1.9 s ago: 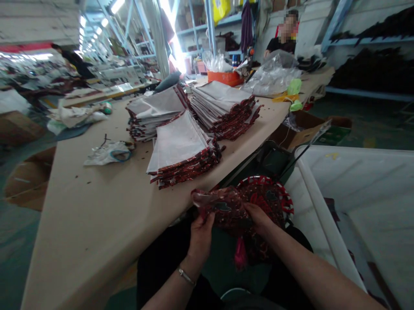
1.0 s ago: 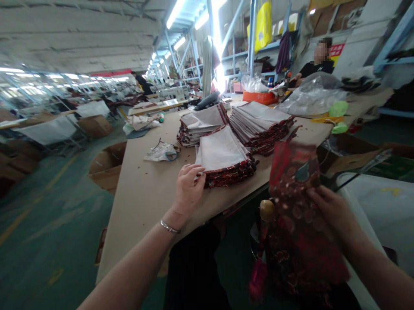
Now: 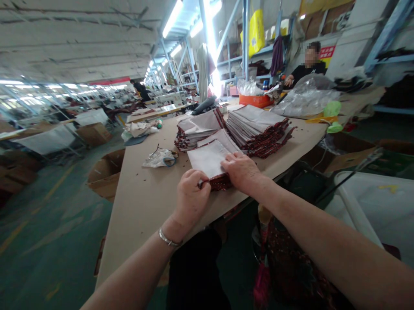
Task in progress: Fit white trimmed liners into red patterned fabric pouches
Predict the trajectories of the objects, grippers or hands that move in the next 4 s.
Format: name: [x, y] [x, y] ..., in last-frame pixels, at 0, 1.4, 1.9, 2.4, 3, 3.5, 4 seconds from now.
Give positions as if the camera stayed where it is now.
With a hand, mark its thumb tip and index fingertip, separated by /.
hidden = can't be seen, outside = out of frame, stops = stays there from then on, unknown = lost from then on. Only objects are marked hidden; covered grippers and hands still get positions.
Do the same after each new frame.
red patterned pouch with white lining: [210, 161] [271, 209] [264, 217] [253, 225] [309, 167] [293, 252] [302, 227]
red patterned pouch with white lining: hidden [219, 152] [219, 152] [219, 152] [219, 152] [219, 152] [214, 161]
left hand: [204, 183]/[208, 184] [257, 200]/[255, 203] [251, 221]/[255, 224] [239, 223]/[239, 225] [221, 181]/[223, 177] [209, 171]/[214, 171] [208, 182]/[214, 183]
right hand: [229, 168]/[226, 168] [287, 190]/[271, 195] [265, 226]/[263, 228] [269, 231]/[268, 234] [315, 159]/[305, 158] [300, 226]/[299, 217] [235, 168]/[232, 166]

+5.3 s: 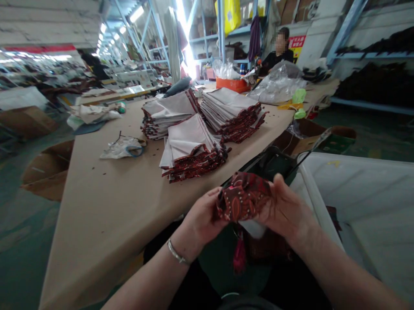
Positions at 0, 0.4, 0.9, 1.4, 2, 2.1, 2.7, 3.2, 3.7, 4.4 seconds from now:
red patterned pouch with white lining: [245, 200] [241, 198] [239, 204] [238, 203] [234, 198] [244, 198] [263, 219] [250, 226] stops
left hand: [231, 197]/[231, 197] [233, 195]/[234, 195] [239, 214]/[236, 220] [234, 204]/[228, 192] [219, 201]/[220, 200] [218, 192]/[218, 184] [195, 151]/[197, 146] [185, 151]/[191, 151] [179, 142]/[184, 147] [177, 165]/[183, 167]
right hand: [266, 177]/[241, 189] [239, 184]/[238, 186] [239, 207]/[237, 212] unknown

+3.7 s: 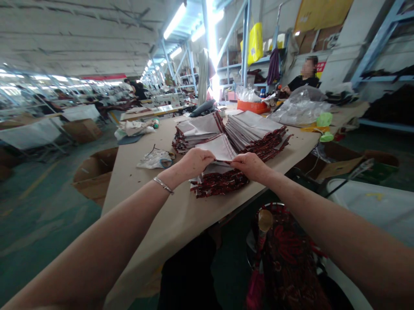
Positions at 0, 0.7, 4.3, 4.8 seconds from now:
red patterned pouch with white lining: [218, 150] [214, 157] [260, 235] [259, 214]
left hand: [212, 160]/[215, 163] [207, 180]/[212, 182] [250, 242]/[240, 227] [250, 221]/[247, 219]
right hand: [231, 164]/[232, 169] [233, 169]/[236, 177] unknown

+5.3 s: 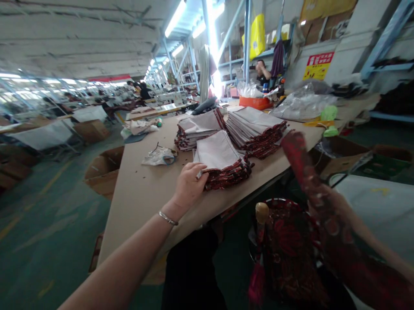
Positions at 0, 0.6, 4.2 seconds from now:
red patterned pouch with white lining: [327, 215] [297, 242] [297, 242]
left hand: [206, 173]/[208, 168] [208, 164]/[213, 167] unknown
right hand: [303, 197]/[303, 203] [256, 183]/[251, 178] unknown

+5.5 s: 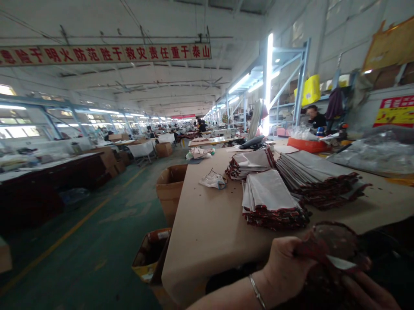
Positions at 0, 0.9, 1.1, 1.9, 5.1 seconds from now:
red patterned pouch with white lining: [333, 263] outside outside outside outside
red patterned pouch with white lining: [270, 191] [270, 191] [270, 191] [275, 187] [316, 297]
left hand: [324, 261]/[323, 265] [282, 233]/[278, 231] [268, 244]/[266, 245] [264, 199]/[268, 199] [306, 279]/[302, 273]

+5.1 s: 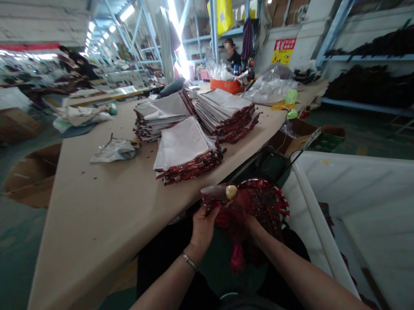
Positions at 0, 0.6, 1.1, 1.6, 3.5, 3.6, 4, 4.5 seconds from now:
red patterned pouch with white lining: [230, 211] [266, 158] [273, 180] [281, 204] [261, 223] stops
red patterned pouch with white lining: [184, 143] [184, 143] [184, 143] [184, 143] [242, 281] [246, 285] [238, 199] [240, 200]
left hand: [219, 208]/[218, 204] [155, 163]/[165, 159] [171, 170]/[175, 165] [177, 172]/[178, 174] [231, 240]/[225, 255] [232, 239]/[225, 254] [229, 194]/[228, 199] [229, 198]/[227, 186]
right hand: [237, 215]/[236, 219] [273, 142]/[263, 139] unknown

